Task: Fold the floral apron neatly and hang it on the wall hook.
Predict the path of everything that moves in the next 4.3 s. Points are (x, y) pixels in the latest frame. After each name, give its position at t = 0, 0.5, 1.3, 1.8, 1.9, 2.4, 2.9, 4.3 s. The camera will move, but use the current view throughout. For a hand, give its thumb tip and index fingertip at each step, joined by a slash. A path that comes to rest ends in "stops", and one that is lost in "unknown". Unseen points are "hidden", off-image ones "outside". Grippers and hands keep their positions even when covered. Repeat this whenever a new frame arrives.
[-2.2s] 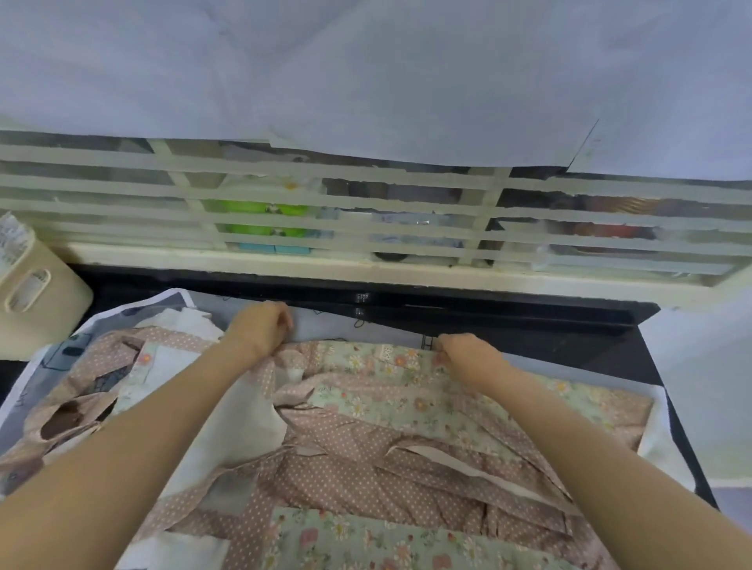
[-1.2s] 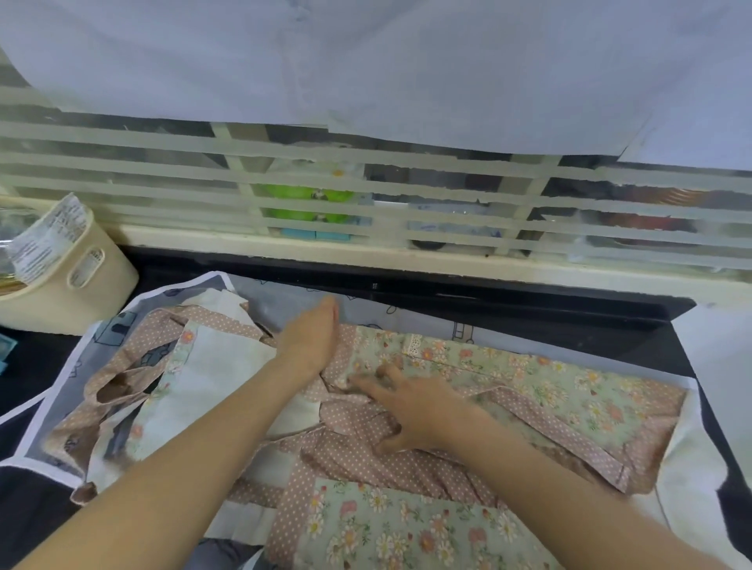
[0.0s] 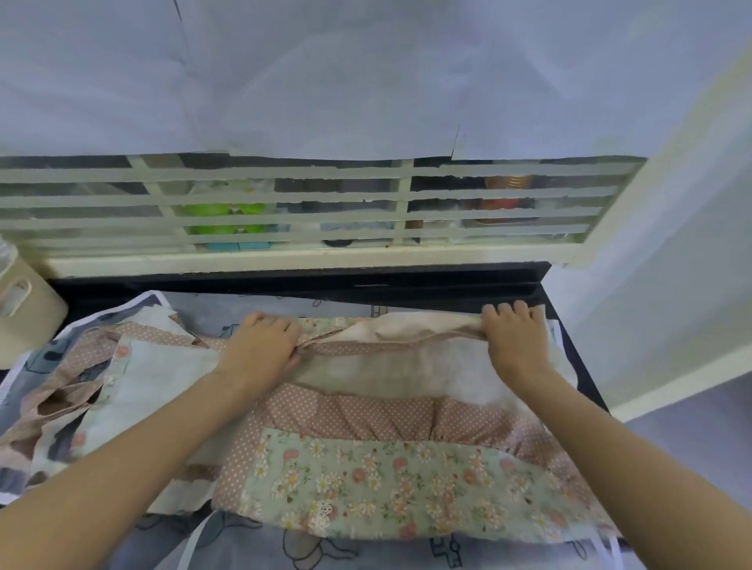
green floral apron with pink dotted trim: (341, 411) (322, 421) (323, 423) (322, 424) (324, 424) (320, 427) (338, 433) (325, 429)
left hand: (303, 351)/(294, 336) (269, 387)/(265, 359) (269, 444)/(283, 401) (275, 422)/(282, 407) (286, 402)/(282, 395) (292, 435)/(299, 419) (347, 432)/(351, 426) (309, 358)/(332, 327)
right hand: (499, 327)/(488, 319) (479, 425)/(466, 388) (447, 415)/(446, 394) (450, 397)/(453, 402) (457, 382)/(460, 394) (460, 403)/(463, 404) (461, 446)/(486, 420) (445, 384)/(454, 352)

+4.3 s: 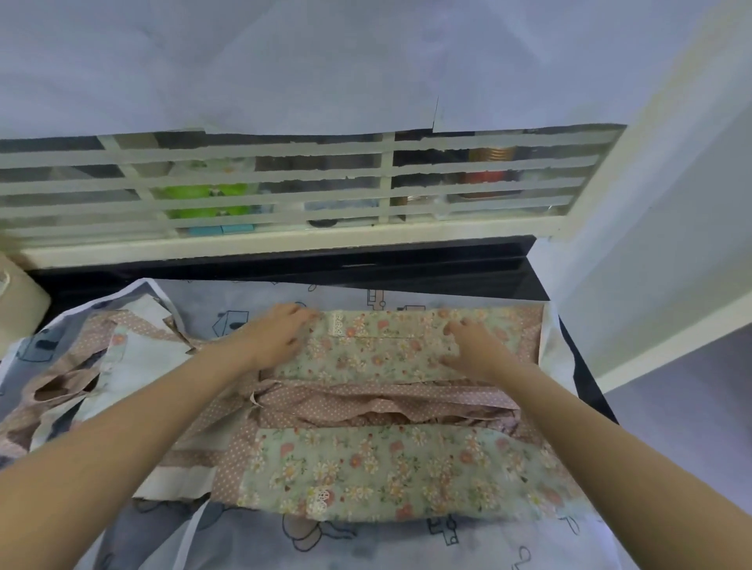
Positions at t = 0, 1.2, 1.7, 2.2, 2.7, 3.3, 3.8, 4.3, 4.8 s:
green floral apron with pink dotted trim: (317, 405) (318, 379) (313, 400) (314, 408) (327, 406) (324, 400) (315, 412) (316, 398) (292, 322)
left hand: (298, 337)/(320, 306) (265, 372)/(273, 345) (290, 429)/(299, 403) (326, 378)/(328, 383) (345, 419)/(334, 350) (345, 459)/(353, 429) (290, 375)/(293, 350) (266, 362)/(263, 360) (373, 362)/(378, 335)
right hand: (434, 356)/(442, 326) (472, 315)/(463, 303) (497, 393)/(479, 373) (458, 409)/(458, 407) (385, 393)/(397, 344) (389, 457)/(396, 431) (367, 359)/(364, 349) (373, 364)/(369, 359) (421, 329)/(419, 309)

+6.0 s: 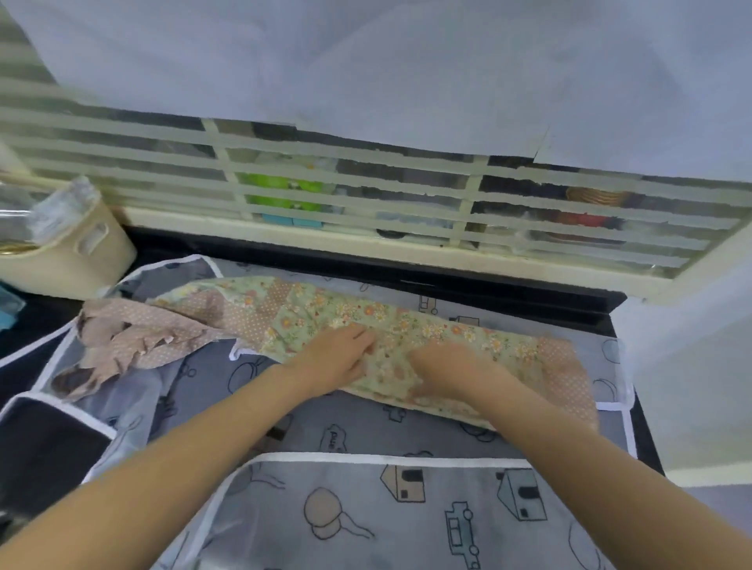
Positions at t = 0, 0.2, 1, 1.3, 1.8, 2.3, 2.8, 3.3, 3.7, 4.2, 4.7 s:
green floral apron with pink dotted trim: (335, 335) (349, 338) (309, 329) (310, 328) (300, 317) (304, 319) (295, 323) (316, 330) (307, 326) (290, 338) (320, 349)
left hand: (363, 356)/(371, 342) (222, 356)/(229, 312) (79, 265)/(99, 233) (144, 337)/(148, 319) (171, 360)/(199, 333) (139, 346)/(154, 329) (139, 294)/(172, 283) (148, 277)/(156, 276) (129, 287)/(139, 279) (103, 341)/(114, 341) (164, 300)/(167, 291)
right hand: (415, 381)/(420, 368) (297, 358)/(296, 328) (246, 299)/(251, 281) (227, 314)/(245, 317) (207, 271)/(214, 263) (185, 307)/(201, 289) (177, 285)/(185, 277) (195, 338)/(214, 299) (220, 351)/(213, 321) (184, 284)/(202, 294) (262, 304)/(256, 304)

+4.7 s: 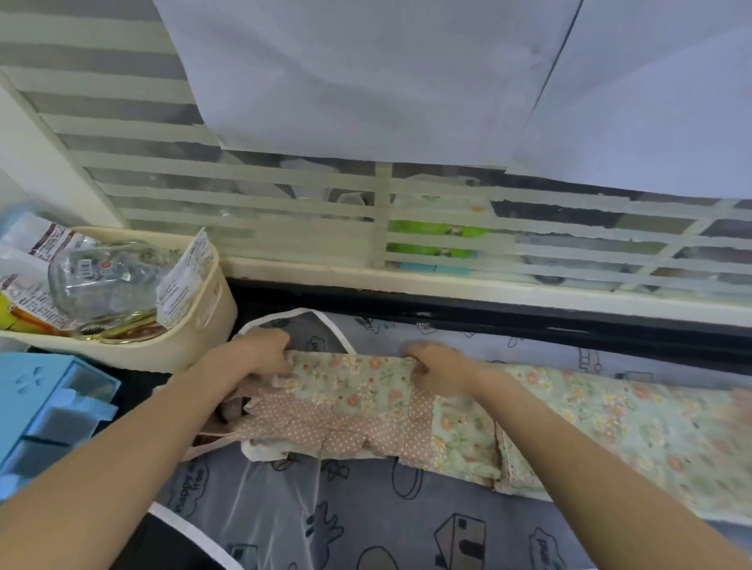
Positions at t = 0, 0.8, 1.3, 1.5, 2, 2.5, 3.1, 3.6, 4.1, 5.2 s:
green floral apron with pink dotted trim: (499, 425) (499, 421) (493, 421) (489, 419) (513, 421) (488, 417) (481, 419) (487, 430) (482, 430) (492, 467)
left hand: (295, 366)/(287, 350) (319, 353)/(342, 308) (298, 412)/(321, 356) (276, 394)/(274, 387) (312, 446)/(318, 372) (264, 424)/(289, 397) (274, 410)/(289, 383) (365, 400)/(360, 385) (535, 490)/(538, 437) (620, 550)/(618, 443)
right hand: (417, 370)/(402, 366) (381, 385)/(390, 356) (365, 427)/(352, 388) (366, 393)/(370, 400) (377, 375)/(392, 392) (352, 459)/(347, 395) (325, 385)/(347, 397) (426, 390)/(420, 398) (704, 508)/(667, 441) (721, 554)/(650, 463)

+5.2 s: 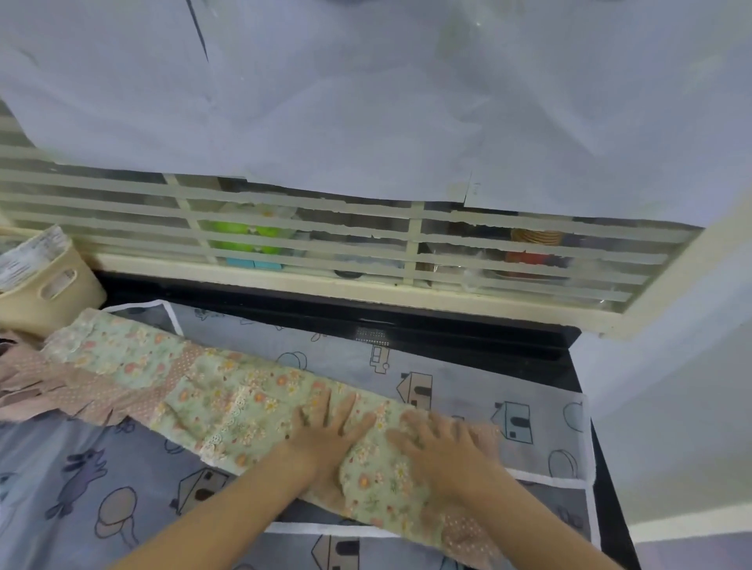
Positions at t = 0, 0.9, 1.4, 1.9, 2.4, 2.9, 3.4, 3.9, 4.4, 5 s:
green floral apron with pink dotted trim: (235, 411) (262, 429) (264, 429) (248, 424) (253, 437) (252, 437) (256, 445) (256, 442) (224, 433) (217, 434)
left hand: (346, 494)/(374, 408) (420, 466)/(431, 475) (422, 461)/(408, 448) (333, 464)/(353, 485) (342, 502)/(343, 488) (330, 513)/(329, 511) (414, 521)/(391, 453) (353, 466)/(370, 466) (289, 484)/(280, 488) (266, 500)/(286, 513)
right hand: (422, 497)/(388, 422) (423, 440)/(392, 435) (384, 398)/(396, 407) (395, 403)/(401, 425) (390, 413)/(399, 425) (398, 426)/(393, 421) (382, 421)/(386, 429) (414, 469)/(370, 458) (329, 401)/(332, 404) (309, 404)/(324, 405)

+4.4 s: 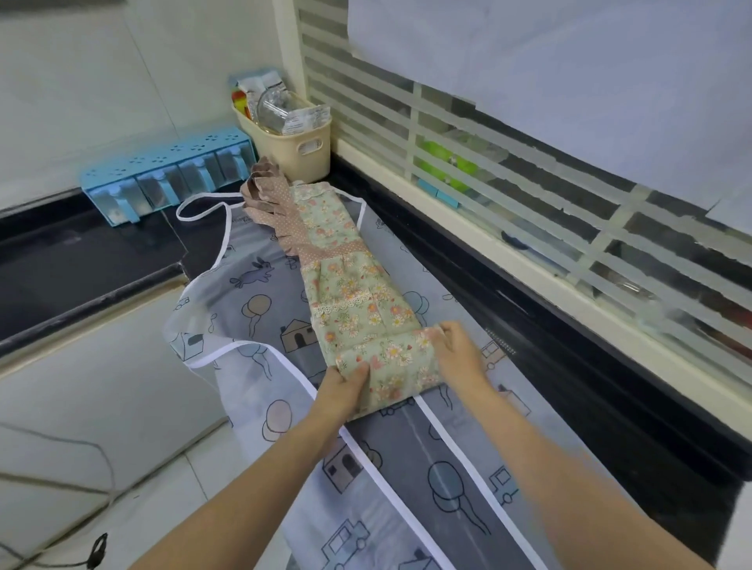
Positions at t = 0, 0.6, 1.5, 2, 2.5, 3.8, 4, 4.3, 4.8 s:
green floral apron with pink dotted trim: (347, 294) (342, 292) (354, 300) (350, 302) (345, 293) (326, 262) (311, 248) stops
left hand: (365, 361)/(357, 363) (344, 359)/(351, 380) (362, 362)/(356, 380) (349, 365)/(331, 355) (366, 419)/(375, 342) (335, 358)/(357, 296) (315, 307)/(327, 289) (304, 265)/(310, 279) (303, 260)/(298, 277)
right hand: (430, 326)/(430, 333) (413, 318)/(423, 330) (447, 351)/(441, 360) (441, 396)/(423, 341) (418, 384)/(394, 341) (388, 337)/(366, 295) (368, 292)/(374, 279) (355, 260)/(363, 266) (352, 253)/(358, 268)

